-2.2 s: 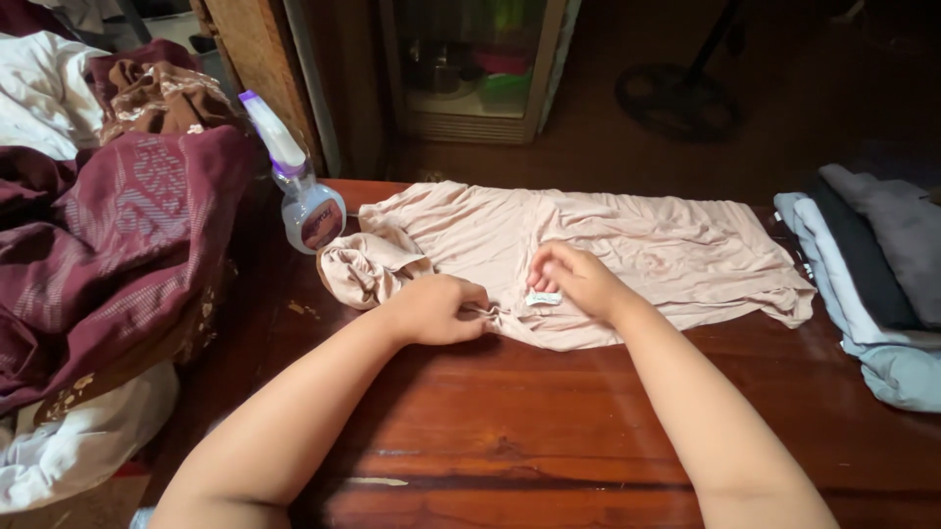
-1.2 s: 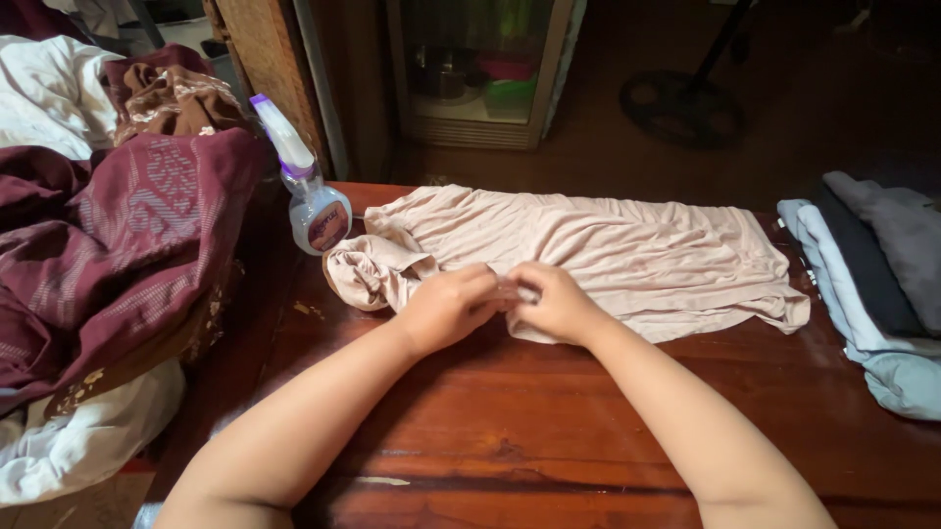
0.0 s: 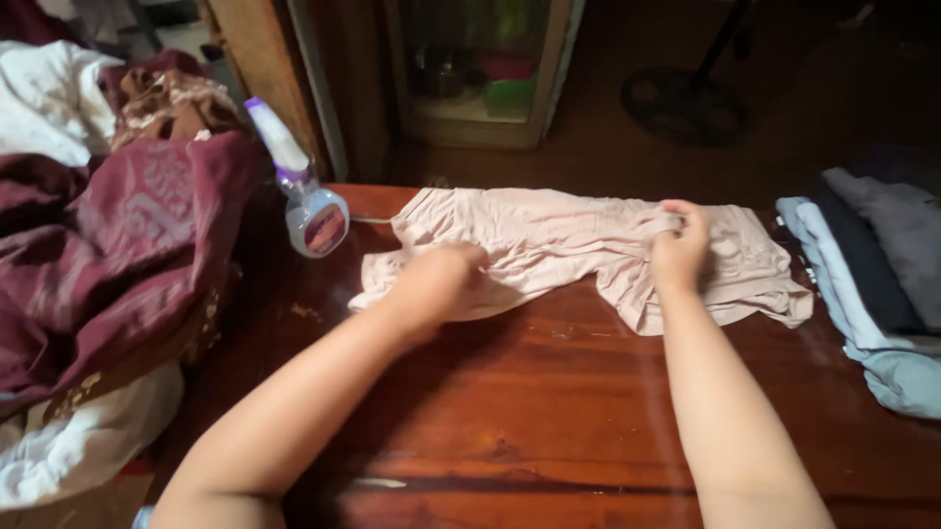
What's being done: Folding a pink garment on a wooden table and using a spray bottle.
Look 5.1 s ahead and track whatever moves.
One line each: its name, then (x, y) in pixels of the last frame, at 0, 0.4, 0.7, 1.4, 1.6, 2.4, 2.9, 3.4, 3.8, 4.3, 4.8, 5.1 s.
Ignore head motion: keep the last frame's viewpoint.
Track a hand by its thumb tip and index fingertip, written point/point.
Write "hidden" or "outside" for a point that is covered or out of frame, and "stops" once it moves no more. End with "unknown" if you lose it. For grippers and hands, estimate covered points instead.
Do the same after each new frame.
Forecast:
pink garment: (573, 247) (590, 242) (589, 238) (573, 246) (570, 241) (542, 230) (535, 204) (519, 194) (459, 216) (529, 247) (475, 243) (474, 222)
left hand: (491, 294)/(472, 272) (459, 253)/(463, 243) (460, 249)/(461, 238) (433, 240)/(429, 228) (454, 232)/(452, 221) (463, 188)/(466, 181) (265, 92)/(263, 88) (290, 96)/(283, 90) (273, 91)/(267, 87) (451, 204)/(455, 178) (518, 351)/(510, 352) (541, 280)/(535, 261)
right hand: (667, 223)/(670, 203) (659, 217)/(680, 197) (681, 221)/(690, 187) (696, 220)/(719, 197) (654, 209)/(666, 175) (553, 273)/(561, 262) (801, 196)/(827, 184) (699, 198)/(758, 176) (623, 220)/(617, 214) (693, 194)/(678, 174) (582, 291)/(567, 239) (539, 297)/(529, 287)

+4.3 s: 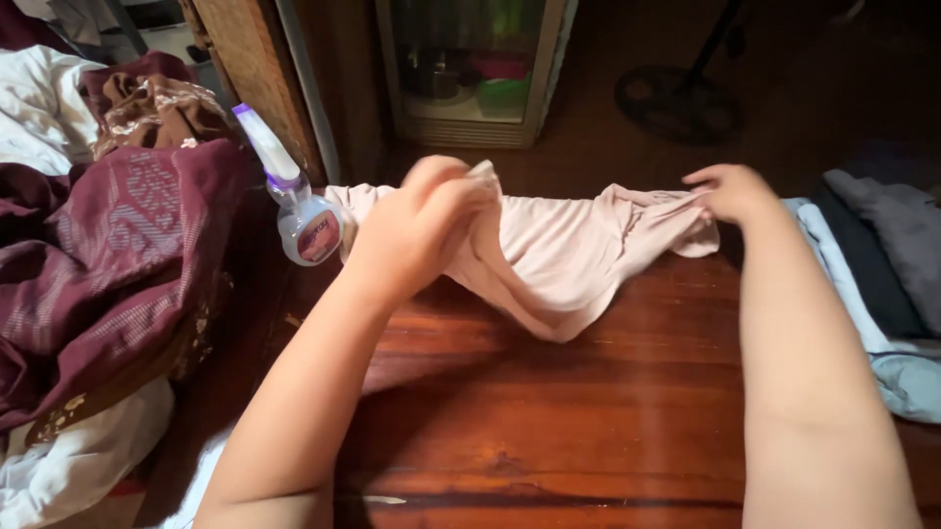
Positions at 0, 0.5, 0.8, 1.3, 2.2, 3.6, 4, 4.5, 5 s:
pink garment: (544, 253) (493, 251) (492, 230) (524, 240) (556, 239) (500, 267) (540, 277) (600, 262) (607, 250)
left hand: (480, 216)/(483, 191) (539, 357)/(530, 358) (562, 287)/(556, 268) (534, 305)/(550, 294) (509, 284)/(521, 268) (645, 292)/(646, 275) (475, 145)/(470, 122) (476, 193)/(474, 190) (481, 272)/(490, 265)
right hand: (702, 196)/(686, 176) (597, 295)/(580, 244) (556, 303)/(544, 292) (590, 317)/(577, 319) (726, 290)/(729, 286) (699, 305)/(683, 310) (720, 330)/(703, 334) (920, 236)/(919, 224) (783, 239)/(775, 241)

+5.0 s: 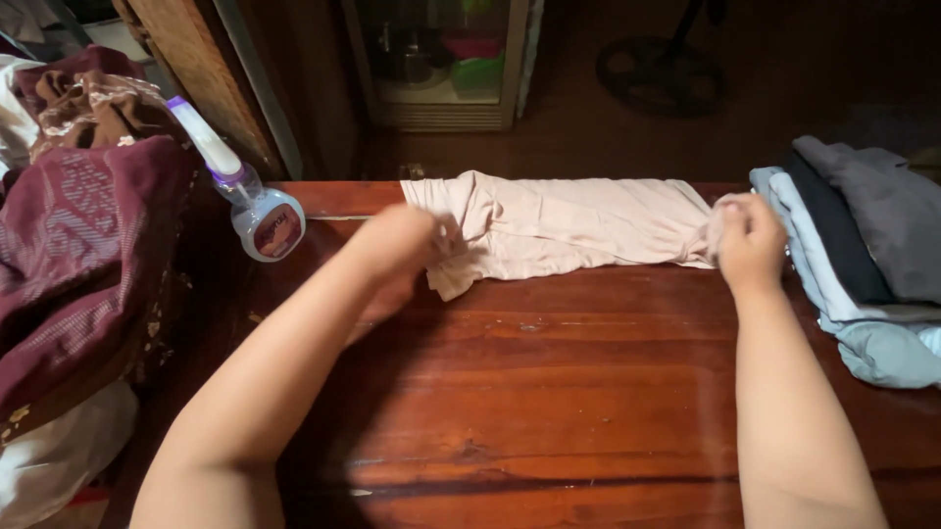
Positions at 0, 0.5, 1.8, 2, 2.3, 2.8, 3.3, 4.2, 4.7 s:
pink garment: (566, 223) (575, 221) (548, 218) (548, 221) (552, 221) (552, 220) (564, 195) (552, 104) (511, 267)
left hand: (441, 253)/(451, 245) (405, 204)/(423, 201) (415, 248)/(401, 233) (416, 260)/(401, 249) (423, 256)/(424, 241) (399, 256)/(407, 240) (310, 165)/(305, 162) (265, 39)/(273, 43) (307, 312)/(317, 302)
right hand: (738, 203)/(731, 206) (749, 201)/(745, 200) (729, 213)/(729, 214) (728, 213)/(728, 211) (724, 215)/(725, 216) (725, 215)/(725, 215) (901, 189)/(890, 186) (893, 107)/(865, 109) (720, 286)/(714, 295)

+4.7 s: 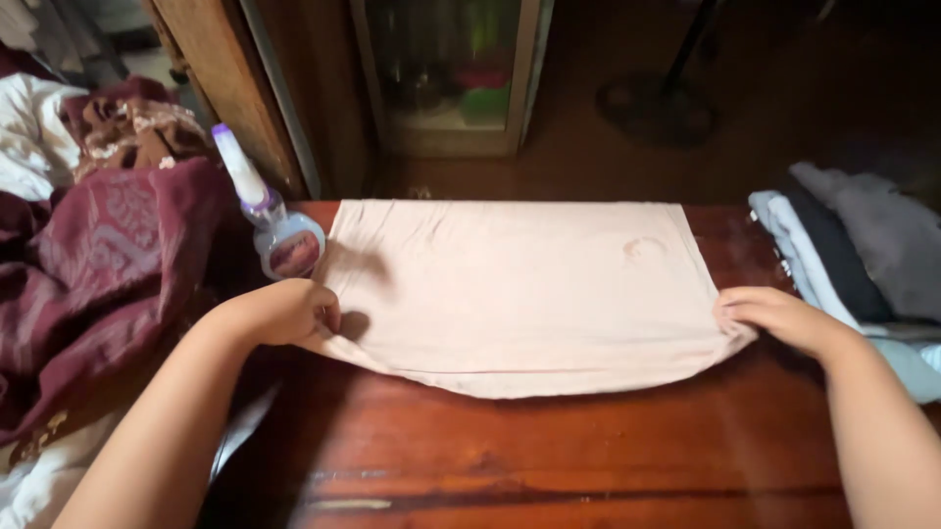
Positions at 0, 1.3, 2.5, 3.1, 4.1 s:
pink garment: (522, 294) (507, 290) (505, 289) (495, 284) (513, 258)
spray bottle with white and purple nozzle: (276, 226) (277, 310) (312, 229) (277, 225) (266, 227)
left hand: (325, 338)/(335, 328) (370, 227)/(323, 241) (330, 177)/(279, 157) (276, 168)/(176, 139) (502, 304)/(493, 290)
right hand: (728, 313)/(722, 322) (663, 311)/(656, 306) (662, 307)/(655, 303) (661, 302)/(656, 298) (745, 278)/(735, 275)

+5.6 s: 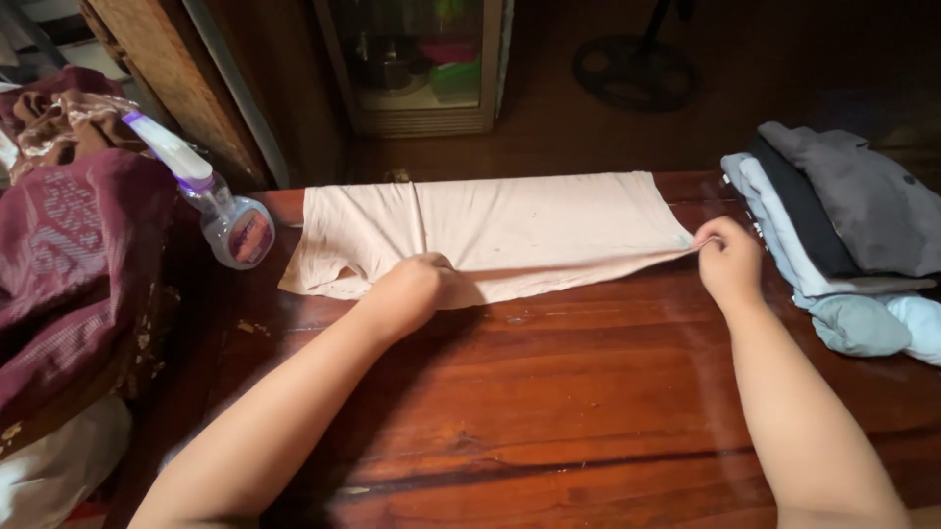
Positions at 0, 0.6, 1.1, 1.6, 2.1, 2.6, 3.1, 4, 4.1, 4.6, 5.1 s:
pink garment: (493, 235) (489, 237) (479, 236) (483, 230) (481, 206) (486, 228) (497, 227) (493, 227) (494, 226) (496, 223) (487, 222)
left hand: (439, 290)/(457, 282) (456, 289)/(478, 270) (459, 314)/(461, 303) (456, 276)/(466, 261) (418, 237)/(422, 232) (408, 287)/(424, 246) (354, 277)/(362, 271) (331, 264)/(339, 254) (331, 272)/(338, 264) (364, 283)/(367, 279) (351, 263)/(356, 258)
right hand: (713, 240)/(705, 236) (522, 290)/(521, 258) (534, 296)/(530, 287) (546, 251)/(538, 247) (568, 218)/(552, 219) (561, 245)/(539, 235) (559, 258)/(542, 256) (560, 248)/(556, 244) (566, 245)/(557, 242) (570, 244)/(557, 235) (550, 248)/(541, 241)

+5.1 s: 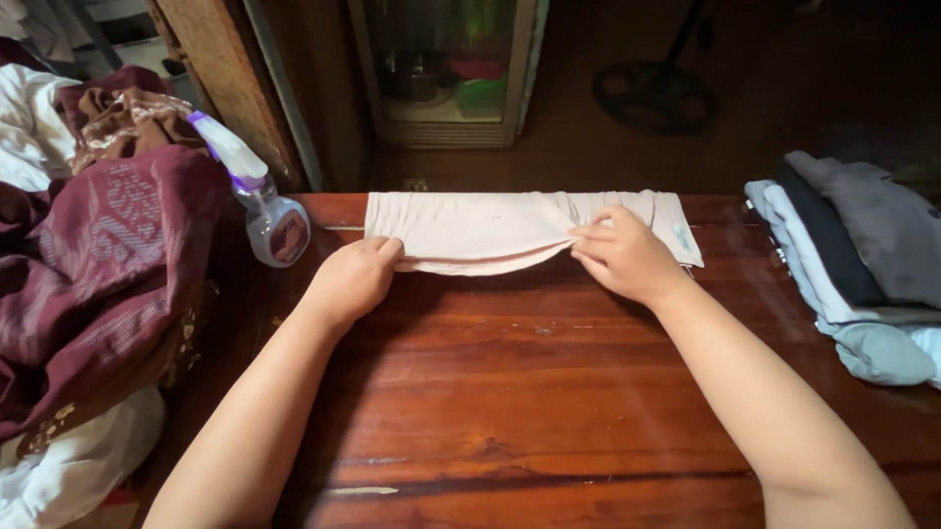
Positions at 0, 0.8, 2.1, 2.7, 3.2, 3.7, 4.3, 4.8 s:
pink garment: (522, 228) (519, 239) (518, 225) (510, 196) (489, 139) (544, 88) (520, 108) (518, 104)
left hand: (387, 262)/(392, 257) (400, 294)/(391, 290) (356, 215)/(345, 210) (379, 259)/(395, 246) (532, 198)/(509, 181) (430, 16)/(436, 9) (408, 66)/(408, 63) (392, 49)/(392, 53)
right hand: (583, 256)/(575, 249) (556, 280)/(560, 276) (574, 266)/(575, 258) (601, 168)/(590, 170) (498, 111)/(495, 92) (690, 5)/(691, 9) (679, 58)/(673, 47) (691, 63)/(683, 57)

